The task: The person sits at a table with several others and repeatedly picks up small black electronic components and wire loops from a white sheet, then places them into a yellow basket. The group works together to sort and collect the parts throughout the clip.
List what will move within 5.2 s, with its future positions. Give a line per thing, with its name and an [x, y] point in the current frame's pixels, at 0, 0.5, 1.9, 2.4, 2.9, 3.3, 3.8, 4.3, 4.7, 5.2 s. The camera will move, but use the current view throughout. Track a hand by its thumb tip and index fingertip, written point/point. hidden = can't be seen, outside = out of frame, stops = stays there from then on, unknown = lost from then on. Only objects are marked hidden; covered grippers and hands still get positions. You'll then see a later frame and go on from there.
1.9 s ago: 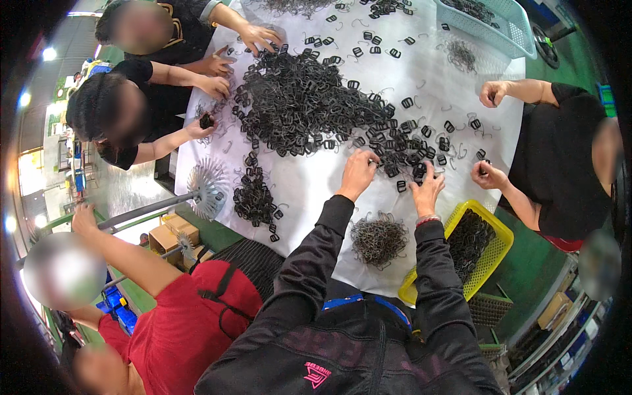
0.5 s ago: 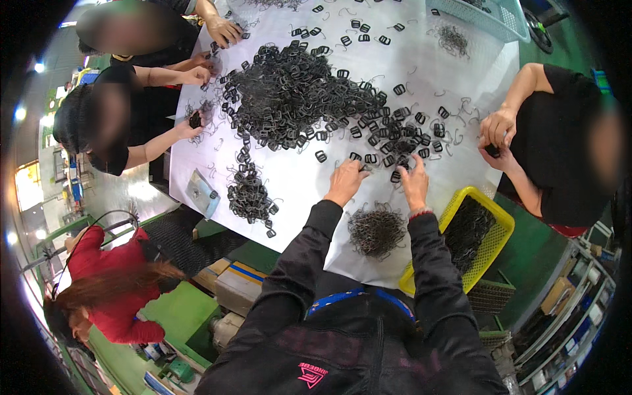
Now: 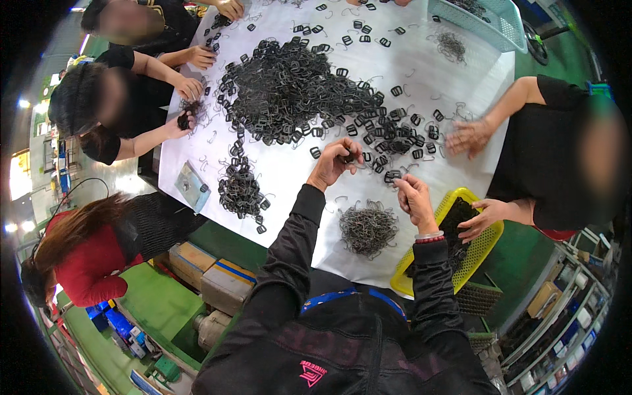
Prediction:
handful of black plastic buckles: [403, 190] [424, 196] [408, 216] [383, 222] [401, 222] [391, 230] [391, 230] [393, 196] [382, 168] [394, 205]
left hand: [347, 147]/[351, 151] [368, 162]/[359, 154] [370, 166]/[364, 164] [387, 206]/[392, 197] [337, 174]/[332, 158] [338, 170]/[340, 165] [354, 153]/[344, 145] [343, 146]/[349, 150] [373, 149]/[366, 141] [358, 141]/[358, 139]
right hand: [398, 181]/[396, 190] [427, 193]/[427, 193] [409, 201]/[392, 203] [394, 202]/[374, 199] [405, 202]/[402, 215] [394, 215]/[387, 218] [393, 207]/[382, 226] [384, 181]/[384, 184] [377, 170]/[385, 160] [388, 210]/[388, 203]

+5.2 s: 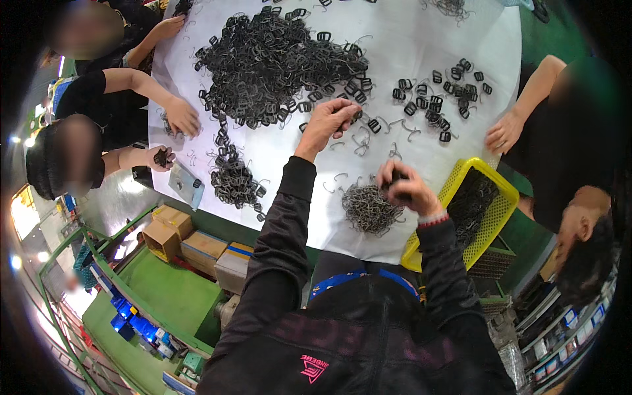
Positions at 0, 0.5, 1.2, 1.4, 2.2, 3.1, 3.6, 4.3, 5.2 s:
handful of black plastic buckles: [399, 184] [444, 269] hidden hidden hidden hidden hidden hidden hidden
handful of black plastic buckles: hidden hidden hidden hidden [437, 187] [414, 191] [454, 244] hidden hidden
clump of black buckles and wire hooks: hidden hidden hidden hidden hidden hidden [343, 66] [337, 63] [350, 77]
left hand: [352, 112]/[352, 109] [352, 109]/[343, 107] [408, 166]/[411, 153] [349, 127]/[349, 116] [379, 128]/[369, 123] [412, 164]/[404, 158] [378, 164]/[388, 154] [322, 68]/[336, 50] [433, 111]/[446, 109]
right hand: [393, 189]/[392, 181] [457, 252]/[444, 252] [462, 246]/[477, 228] [437, 168]/[448, 145] [445, 167]/[434, 160] [430, 165]/[409, 162] [452, 226]/[447, 238] [457, 239]/[469, 210] [448, 167]/[455, 145]

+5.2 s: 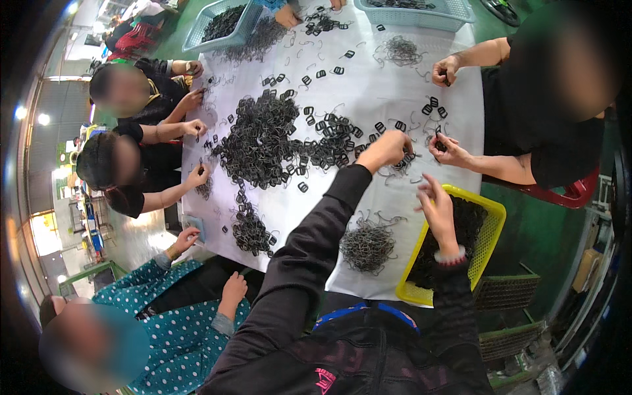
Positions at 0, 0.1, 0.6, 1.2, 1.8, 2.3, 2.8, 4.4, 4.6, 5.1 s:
handful of black plastic buckles: hidden hidden [407, 168] [402, 188] [400, 195] [406, 194] [401, 206] [408, 182] [414, 175] [390, 176]
left hand: [397, 153]/[410, 149] [394, 157]/[409, 150] [354, 171]/[356, 150] [366, 169]/[366, 158] [324, 153]/[329, 165] [354, 175]/[348, 169] [344, 176]/[345, 179] [364, 171]/[358, 161] [365, 167]/[359, 161] [339, 155]/[328, 145]
right hand: [419, 198]/[423, 178] [412, 178]/[420, 155] [402, 172]/[402, 166] [407, 187]/[407, 176] [398, 203]/[406, 200] [399, 194]/[406, 195] [397, 195]/[402, 194] [404, 164]/[403, 173] [417, 157]/[412, 168] [385, 172]/[391, 168]

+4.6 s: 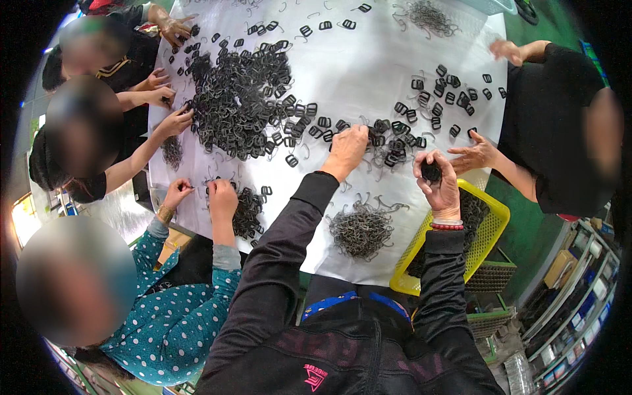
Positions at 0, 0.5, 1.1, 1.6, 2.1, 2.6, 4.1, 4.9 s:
handful of black plastic buckles: [431, 171] [394, 156] [414, 158] [421, 158] [402, 160] [439, 195] hidden hidden
left hand: [367, 142]/[360, 133] [341, 129]/[328, 115] [341, 133]/[347, 147] [362, 150]/[352, 147] [377, 140]/[371, 128] [340, 143]/[336, 146] [376, 164]/[374, 149] [356, 142]/[343, 138]
right hand: [438, 150]/[429, 162] [389, 151]/[396, 147] [402, 156]/[408, 152] [409, 154]/[413, 155] [395, 158]/[404, 148] [441, 193]/[441, 183] [462, 276]/[470, 262] [406, 204]/[408, 188]

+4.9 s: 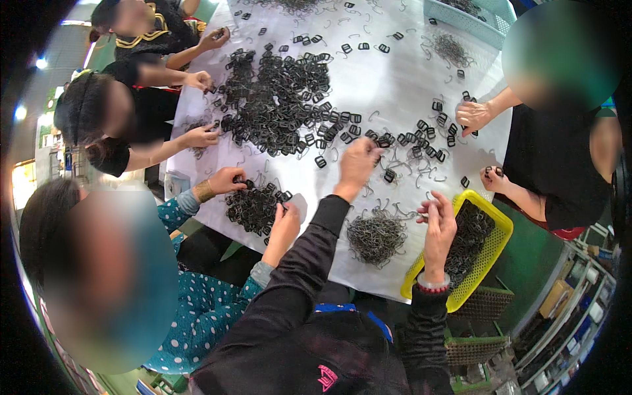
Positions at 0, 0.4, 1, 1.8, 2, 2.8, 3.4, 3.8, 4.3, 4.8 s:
handful of black plastic buckles: hidden [392, 175] [427, 180] [435, 192] [435, 192] [412, 204] [402, 195] [416, 208] [382, 233] [393, 244]
left hand: [384, 153]/[371, 149] [371, 154]/[363, 154] [369, 153]/[363, 146] [358, 154]/[350, 154] [356, 152]/[349, 152] [357, 156]/[348, 149] [401, 162]/[395, 156] [368, 182]/[364, 166] [331, 172]/[329, 159] [349, 185]/[343, 177]
right hand: [428, 207]/[430, 194] [386, 180]/[391, 168] [432, 172]/[431, 170] [431, 177]/[427, 170] [437, 175]/[429, 169] [421, 185]/[406, 175] [407, 178]/[391, 171] [425, 187]/[415, 192] [387, 216]/[380, 219] [408, 229]/[394, 223]

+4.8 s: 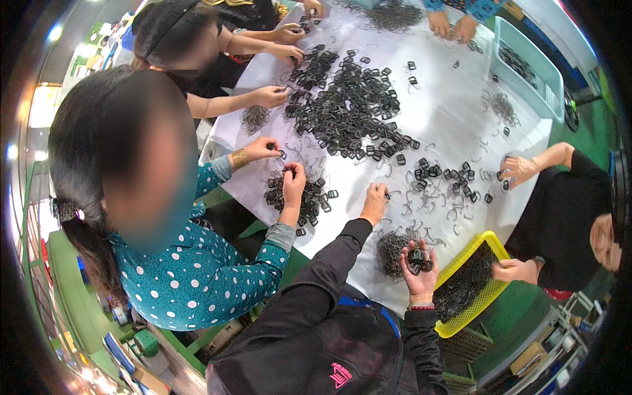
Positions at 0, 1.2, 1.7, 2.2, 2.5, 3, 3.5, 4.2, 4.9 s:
handful of black plastic buckles: hidden hidden hidden hidden hidden [423, 162] [413, 179] [431, 162] [409, 174]
handful of black plastic buckles: hidden hidden hidden hidden [432, 172] [456, 212] [462, 192] [443, 209] [433, 214]
left hand: [387, 200]/[384, 191] [425, 177]/[420, 175] [426, 181]/[420, 184] [425, 188]/[427, 190] [419, 197]/[414, 188] [424, 163]/[424, 157] [414, 182]/[409, 176] [445, 155]/[444, 163] [423, 178]/[412, 173]
right hand: [434, 250]/[423, 241] [464, 311]/[472, 306] [426, 264]/[423, 256] [449, 201]/[451, 191] [429, 176]/[436, 169] [459, 211]/[456, 214] [460, 189]/[468, 186] [441, 203]/[449, 204] [431, 207]/[433, 211]

